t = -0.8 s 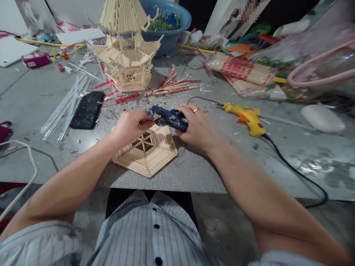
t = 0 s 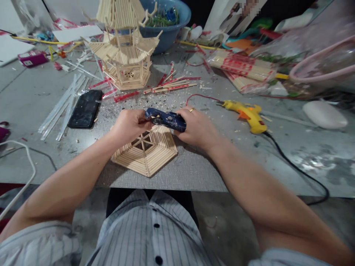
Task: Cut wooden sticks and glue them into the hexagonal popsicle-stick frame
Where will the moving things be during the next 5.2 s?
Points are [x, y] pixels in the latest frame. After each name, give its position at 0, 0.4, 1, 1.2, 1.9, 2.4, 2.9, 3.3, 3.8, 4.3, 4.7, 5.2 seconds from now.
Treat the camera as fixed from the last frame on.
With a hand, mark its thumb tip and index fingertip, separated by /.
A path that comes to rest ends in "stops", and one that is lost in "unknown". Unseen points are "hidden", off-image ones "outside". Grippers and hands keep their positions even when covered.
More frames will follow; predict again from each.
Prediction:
blue ratchet cutter: [167, 120] [168, 118] [161, 111] [159, 110] [178, 101] [172, 97] [159, 110] [164, 107] [163, 112] stops
short wooden stick piece: [152, 120] [153, 121] [148, 111] [146, 110] [146, 118] [157, 122] [158, 127] [151, 137] [150, 140] [150, 143] stops
left hand: [148, 124]/[139, 128] [152, 123]/[146, 128] [147, 114]/[146, 119] [144, 115]/[144, 120] [144, 118]/[144, 124] [155, 126]/[154, 132] [158, 130]/[152, 136] [149, 142]/[146, 143] [148, 145]/[144, 150] stops
right hand: [175, 130]/[172, 118] [175, 129]/[174, 120] [168, 122]/[173, 122] [161, 122]/[171, 123] [170, 113]/[177, 114] [160, 119]/[162, 117] [160, 125]/[158, 124] [166, 119]/[167, 114] [160, 123]/[167, 117] stops

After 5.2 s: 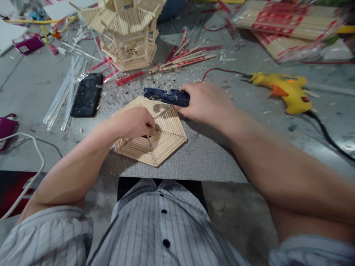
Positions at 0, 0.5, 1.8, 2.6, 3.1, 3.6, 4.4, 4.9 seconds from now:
blue ratchet cutter: [169, 96] [169, 96] [171, 89] [169, 92] [169, 92] [168, 92] [174, 85] [174, 86]
short wooden stick piece: [156, 131] [156, 131] [152, 92] [151, 92] [151, 94] [152, 93] [156, 91] [157, 127]
left hand: [153, 134]/[149, 139] [154, 134]/[149, 139] [151, 93]/[147, 101] [152, 95]/[150, 103] [153, 94]/[149, 105] [155, 93]/[149, 104] [155, 97]/[153, 101] [156, 126]/[150, 130]
right hand: [167, 109]/[176, 103] [167, 108]/[176, 102] [177, 103]/[171, 83] [177, 106]/[169, 88] [176, 106]/[172, 96] [176, 106]/[174, 98] [178, 98]/[180, 86] [179, 101]/[183, 82]

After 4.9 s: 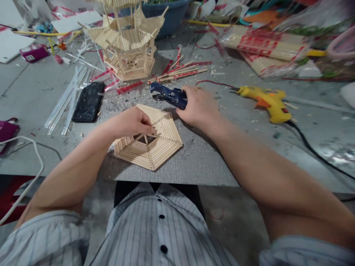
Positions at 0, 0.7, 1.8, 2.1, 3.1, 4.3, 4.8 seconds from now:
blue ratchet cutter: [171, 95] [170, 99] [172, 95] [169, 98] [185, 86] [169, 99] [168, 101]
short wooden stick piece: [155, 133] [153, 136] [153, 107] [153, 99] [148, 97] [152, 99] [151, 102]
left hand: [154, 132]/[148, 136] [151, 139]/[146, 145] [153, 109]/[151, 114] [151, 104]/[148, 108] [146, 99]/[146, 105] [152, 102]/[148, 112] [154, 105]/[148, 113]
right hand: [176, 109]/[180, 93] [173, 110]/[175, 95] [174, 109]/[169, 92] [173, 112]/[168, 93] [196, 68]/[184, 61] [173, 112]/[167, 92] [172, 113]/[166, 97]

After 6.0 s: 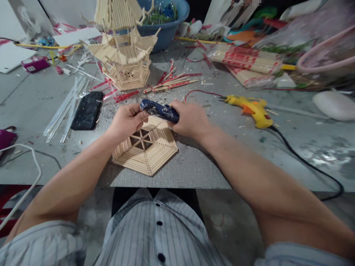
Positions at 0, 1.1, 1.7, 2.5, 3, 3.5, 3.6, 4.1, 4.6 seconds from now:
blue ratchet cutter: [163, 110] [165, 109] [164, 111] [172, 99] [169, 104] stops
short wooden stick piece: [147, 112] [150, 108] [150, 112] [154, 115] [150, 143] stops
left hand: [152, 114]/[145, 120] [153, 110]/[146, 121] [156, 112]/[147, 121] [154, 119]/[151, 122] [149, 145]/[145, 148] stops
right hand: [168, 122]/[166, 112] [168, 121]/[163, 104] [168, 122]/[164, 106] [174, 113]/[173, 100] [172, 115]/[172, 102] stops

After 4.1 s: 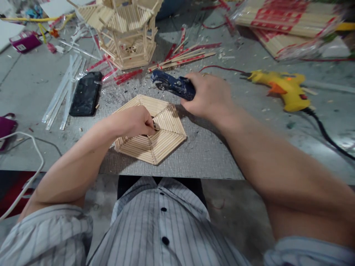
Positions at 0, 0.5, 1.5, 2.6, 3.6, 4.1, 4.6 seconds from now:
blue ratchet cutter: [175, 85] [176, 85] [175, 86] [175, 87] [173, 93] [172, 94] [171, 95]
short wooden stick piece: [155, 130] [155, 129] [155, 130] [155, 130] [156, 110] [157, 97] hidden
right hand: [182, 99]/[180, 83] [181, 99]/[178, 83] [181, 101]/[179, 84] [180, 102]/[179, 82] [176, 103]/[167, 83] [177, 104]/[169, 87] [176, 105]/[170, 87]

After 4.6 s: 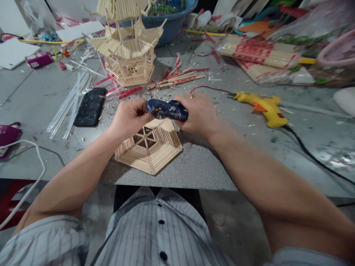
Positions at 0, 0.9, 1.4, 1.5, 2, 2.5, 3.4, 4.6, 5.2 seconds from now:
blue ratchet cutter: [169, 110] [168, 110] [175, 100] [179, 97] [169, 108] [168, 109] [169, 107] [178, 105] [179, 104]
short wooden stick piece: hidden hidden [158, 108] [158, 108] [157, 109] [155, 111] [156, 111] [156, 140] [155, 140]
right hand: [173, 119]/[168, 104] [173, 118]/[172, 108] [178, 113]/[177, 97] [179, 112]/[178, 94] [175, 117]/[170, 102] [174, 117]/[170, 103] [175, 116]/[176, 108] [170, 115]/[184, 100] [171, 113]/[180, 99]

